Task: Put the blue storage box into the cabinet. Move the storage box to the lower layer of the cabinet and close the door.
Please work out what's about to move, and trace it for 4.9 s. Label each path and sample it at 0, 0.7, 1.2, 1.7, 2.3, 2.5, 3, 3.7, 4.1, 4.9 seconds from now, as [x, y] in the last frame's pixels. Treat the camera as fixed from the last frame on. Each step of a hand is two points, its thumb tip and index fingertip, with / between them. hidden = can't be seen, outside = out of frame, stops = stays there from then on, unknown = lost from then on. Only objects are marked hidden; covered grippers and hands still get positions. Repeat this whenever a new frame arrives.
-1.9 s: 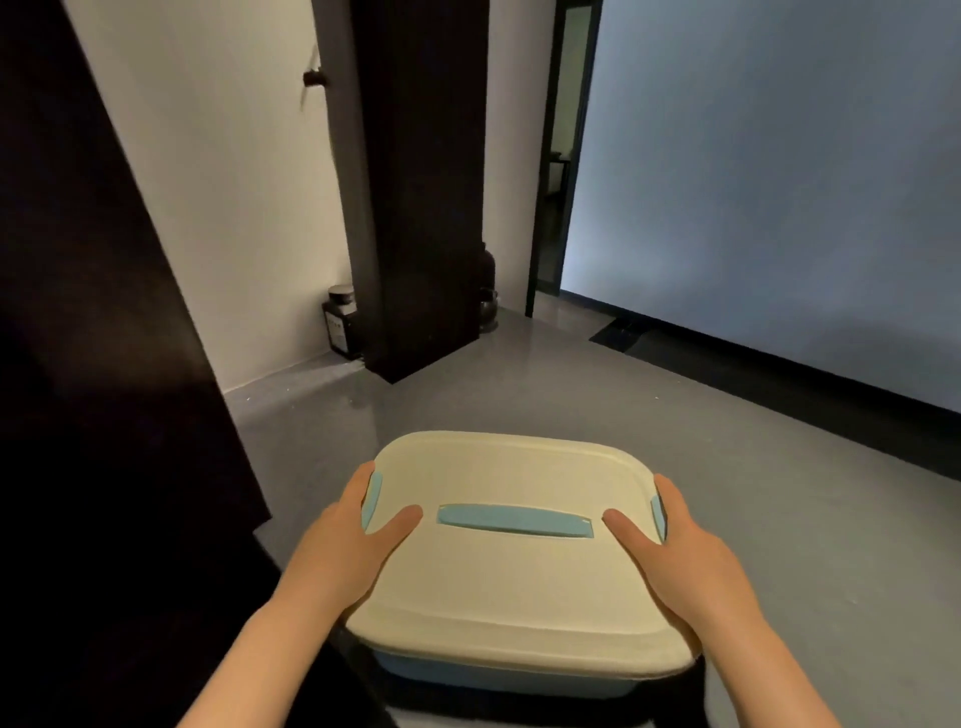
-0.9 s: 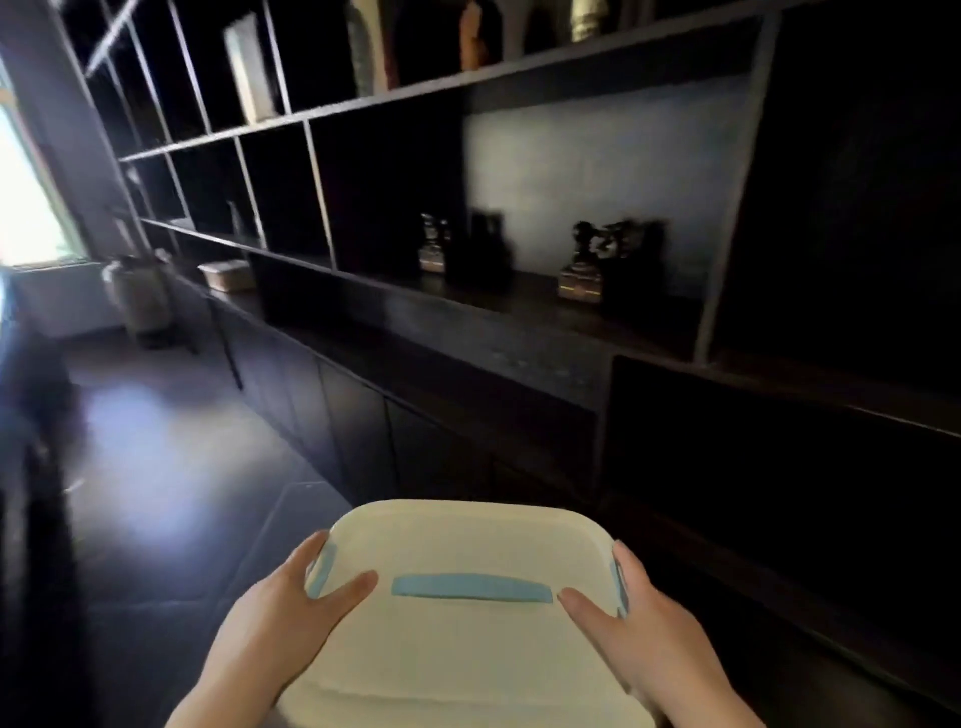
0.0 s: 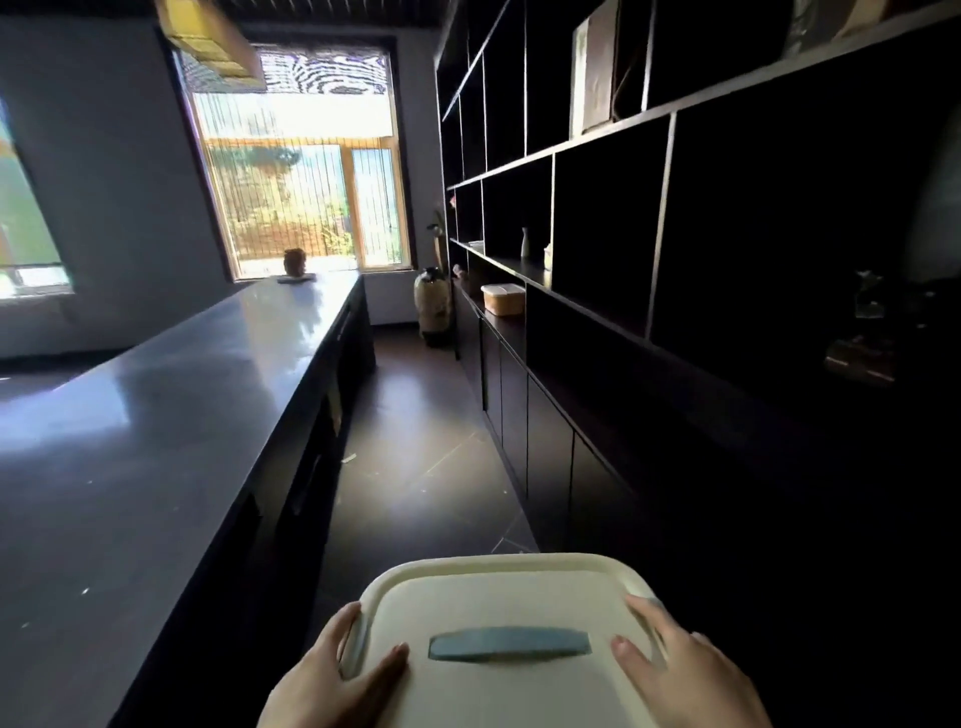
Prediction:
blue storage box with pale lid: [508, 657] [412, 417] [430, 359] [417, 333] [446, 305] [470, 302] [510, 318] [516, 307] stops
left hand: [412, 637]/[361, 581] [358, 396]/[338, 384] [393, 347]/[378, 341] [388, 322]/[376, 319] [424, 292]/[417, 289] [450, 284]/[444, 281] [494, 302]/[495, 296] [500, 296]/[509, 297] [500, 299]/[508, 297] [470, 316]/[480, 313]
right hand: [606, 615]/[621, 568] [459, 392]/[471, 382] [472, 336]/[480, 330] [451, 318]/[455, 315] [474, 297]/[480, 295] [494, 293]/[500, 293] [525, 314]/[537, 312] [506, 303]/[516, 304] [511, 304]/[522, 301] [466, 314]/[476, 310]

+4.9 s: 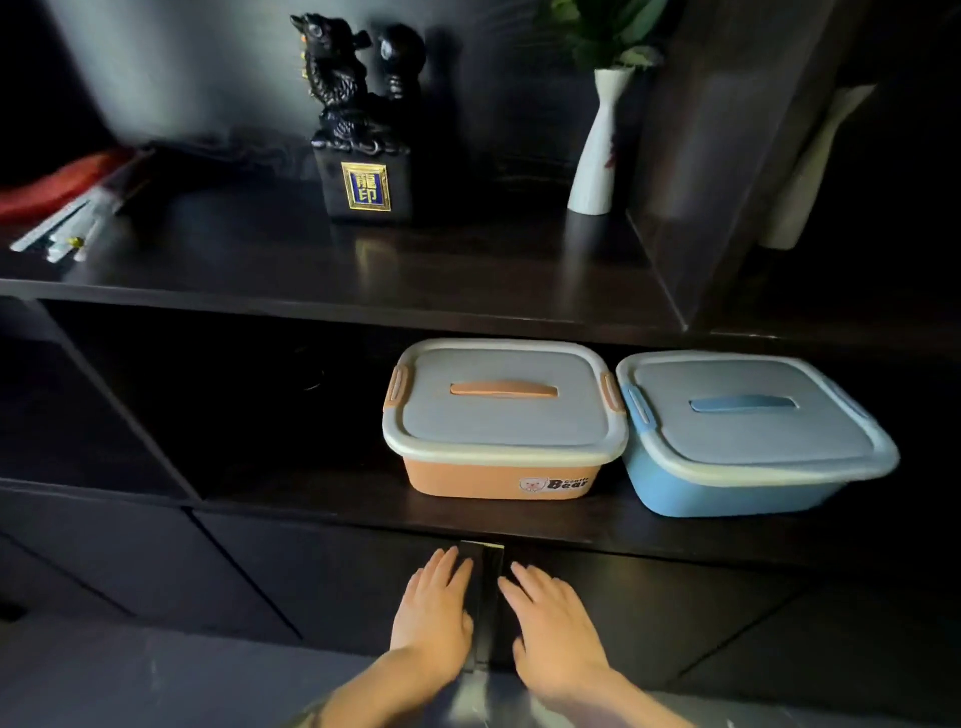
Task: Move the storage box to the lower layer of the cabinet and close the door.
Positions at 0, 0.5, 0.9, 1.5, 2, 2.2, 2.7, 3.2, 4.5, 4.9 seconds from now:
dark cabinet door: [342, 585] [336, 587] [294, 627] outside [182, 668] stops
dark cabinet door: [638, 615] [638, 615] [638, 615] [638, 615] [679, 605] [673, 622] [670, 648] [683, 683] [799, 691] [778, 657]
left hand: [461, 602]/[468, 544] [467, 600]/[462, 554] [413, 701]/[413, 706] outside [474, 635]/[477, 607] [485, 655]/[484, 607] [493, 678]/[513, 681] outside outside [396, 484]/[391, 475]
right hand: [518, 627]/[497, 564] [510, 606]/[497, 547] outside/[418, 696] outside/[334, 693] [523, 592]/[481, 554] [508, 595]/[486, 559] [498, 670]/[475, 647] outside outside/[835, 716] [624, 510]/[631, 479]

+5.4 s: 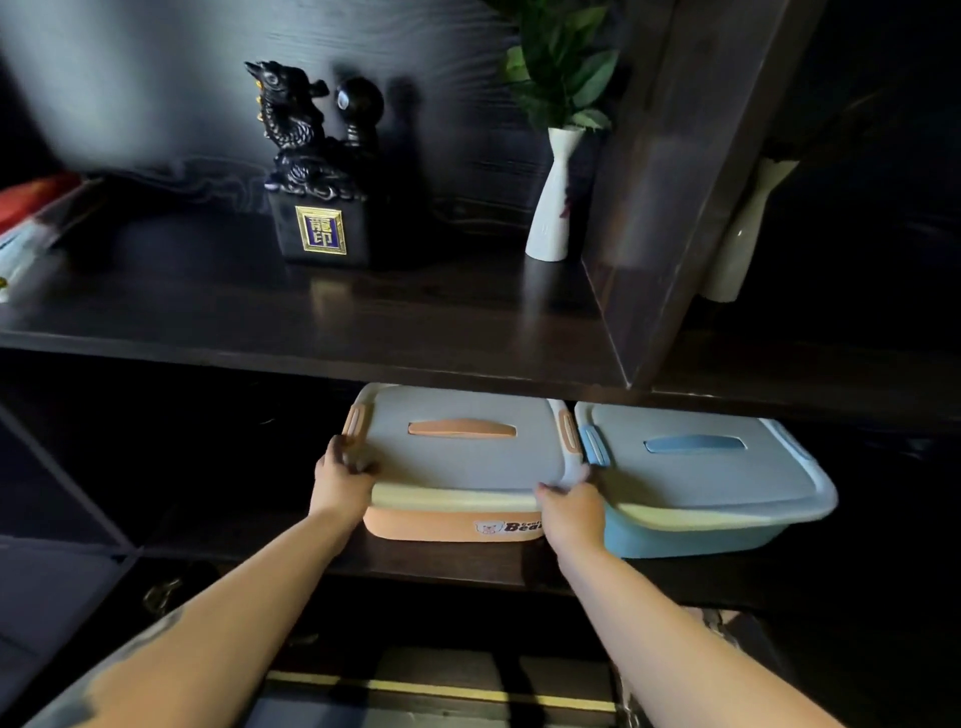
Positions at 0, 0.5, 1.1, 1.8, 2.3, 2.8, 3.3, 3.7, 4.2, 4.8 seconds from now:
orange storage box with pale lid: [461, 458] [413, 487] [402, 512] outside [353, 724] [382, 649] [375, 637] [367, 615] stops
left hand: [373, 472]/[349, 435] [293, 521]/[269, 483] [307, 503]/[260, 473] outside outside [323, 696]/[313, 647] [356, 687]/[363, 649] [350, 697]/[346, 664] [319, 646]/[337, 595] [647, 475]/[628, 432]
right hand: [538, 485]/[555, 484] [506, 475]/[545, 466] [490, 477]/[519, 455] [385, 688]/[419, 629] [423, 705]/[439, 670] [429, 660]/[449, 627] [402, 686]/[394, 646] [393, 692]/[376, 650] [361, 640]/[341, 577] [758, 500]/[754, 464]

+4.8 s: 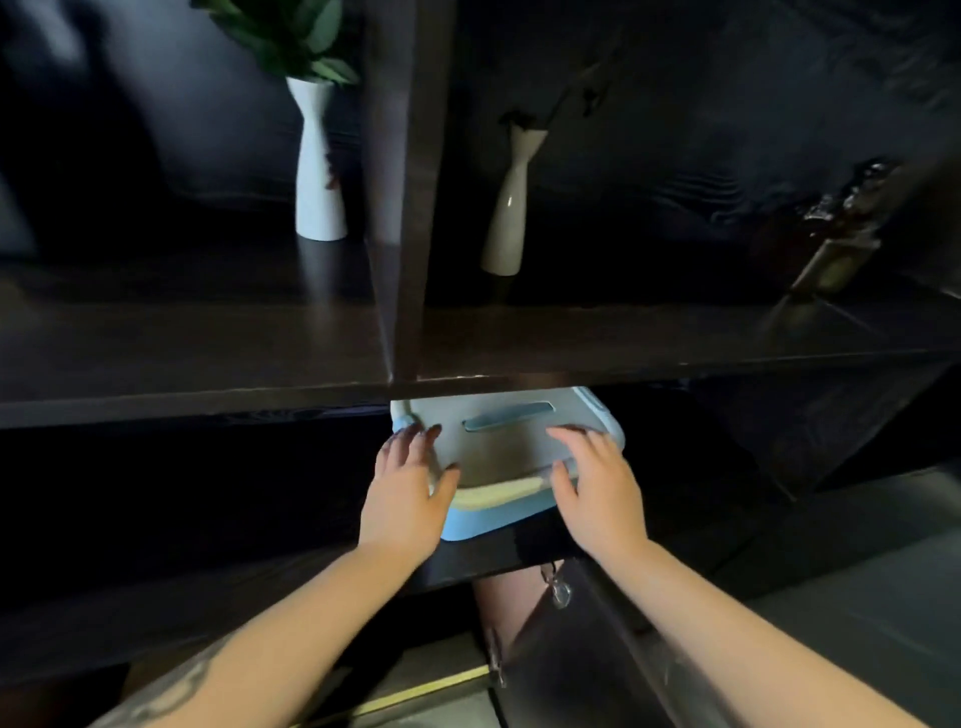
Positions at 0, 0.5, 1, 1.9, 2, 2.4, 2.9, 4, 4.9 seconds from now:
blue storage box with pale lid: [505, 455] [485, 466] [401, 525] outside outside outside [407, 711] [399, 642] [388, 615]
left hand: [455, 461]/[436, 418] [431, 467]/[429, 421] [301, 523]/[304, 476] outside outside outside outside/[314, 712] [373, 703]/[383, 666] outside/[458, 684]
right hand: [555, 462]/[550, 428] [563, 421]/[581, 402] [515, 535]/[559, 479] outside/[541, 722] outside outside [454, 701]/[475, 657] [417, 688]/[413, 652] [513, 707]/[511, 636]

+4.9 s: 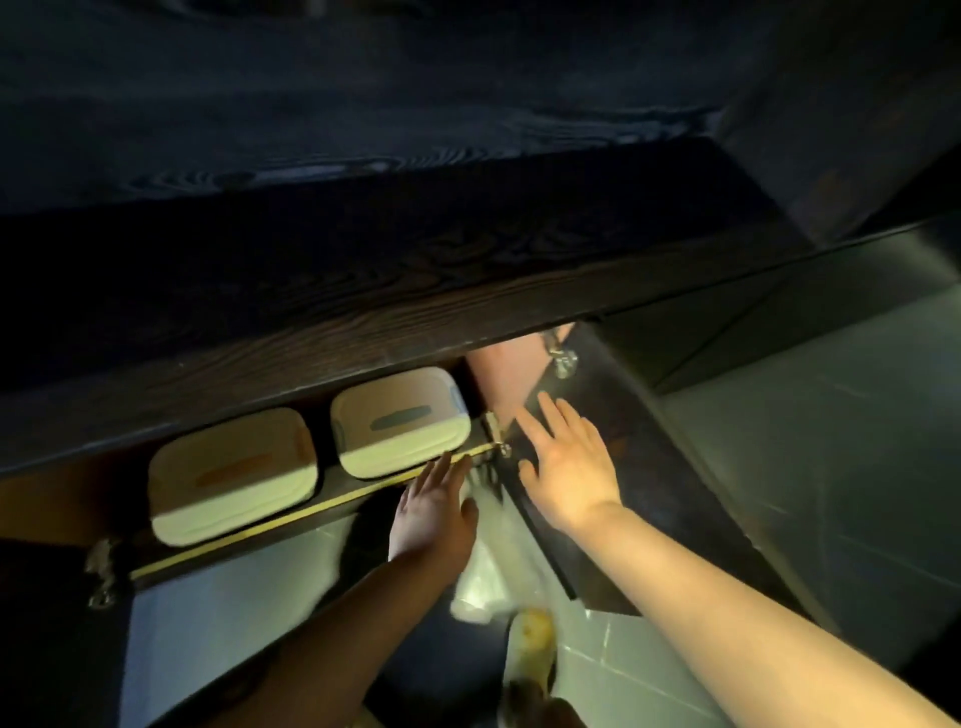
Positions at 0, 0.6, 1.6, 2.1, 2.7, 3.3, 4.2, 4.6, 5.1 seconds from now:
dark cabinet door: [53, 645] [53, 645] [53, 645] [53, 645] outside outside [127, 551] [94, 545] [95, 542]
dark cabinet door: [653, 495] [640, 490] [485, 466] [456, 446] [463, 412] [466, 401] stops
left hand: [470, 492]/[467, 446] [811, 704]/[728, 593] [339, 581]/[330, 552] [254, 513]/[229, 496] outside outside [228, 521]/[205, 543] [225, 459]/[225, 484] [219, 474]/[184, 514]
right hand: [525, 458]/[517, 399] [680, 566]/[699, 488] [382, 556]/[405, 476] [328, 534]/[362, 441] outside outside [346, 526]/[321, 484] [288, 498]/[250, 440] [300, 508]/[264, 444]

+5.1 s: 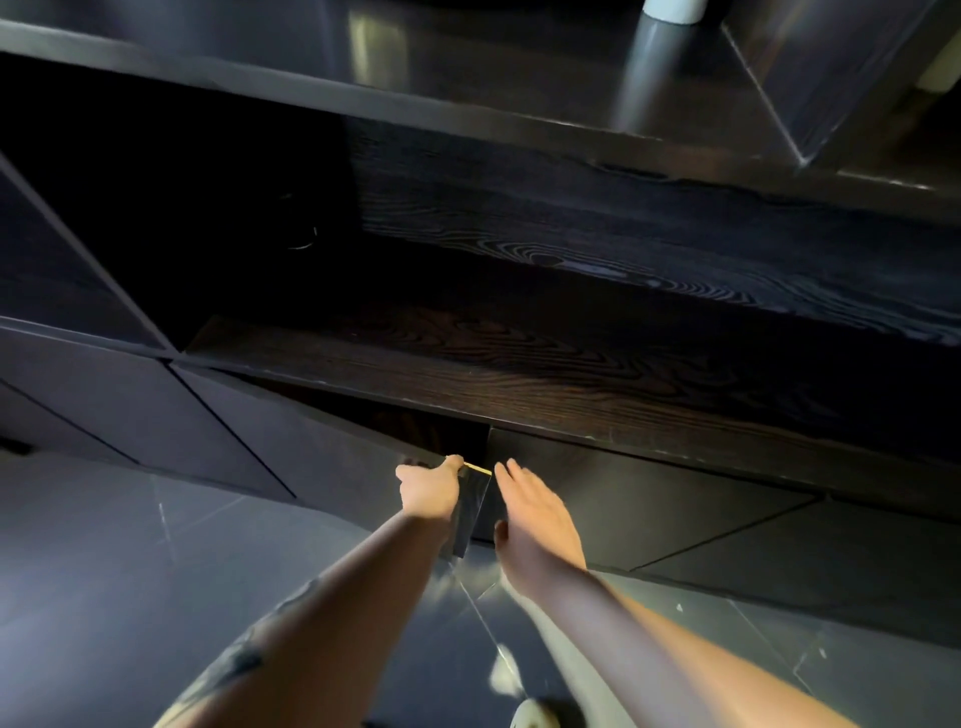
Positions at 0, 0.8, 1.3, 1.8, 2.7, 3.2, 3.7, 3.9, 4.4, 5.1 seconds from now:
dark cabinet door: [327, 455] [228, 543] [118, 577] [195, 527] [195, 527] [195, 527] [162, 554] [168, 549] [248, 529] [330, 461]
dark cabinet door: [631, 507] [631, 507] [631, 507] [639, 512] [652, 612] [701, 666] hidden hidden hidden [715, 565]
left hand: [457, 458]/[417, 471] outside [219, 596]/[218, 546] [498, 474]/[494, 421] outside outside outside outside outside [441, 485]/[443, 475]
right hand: [505, 515]/[501, 454] outside [365, 556]/[368, 539] [548, 483]/[551, 456] outside outside [458, 657]/[498, 572] [98, 680]/[68, 606] [58, 692]/[87, 599] [423, 467]/[412, 448]

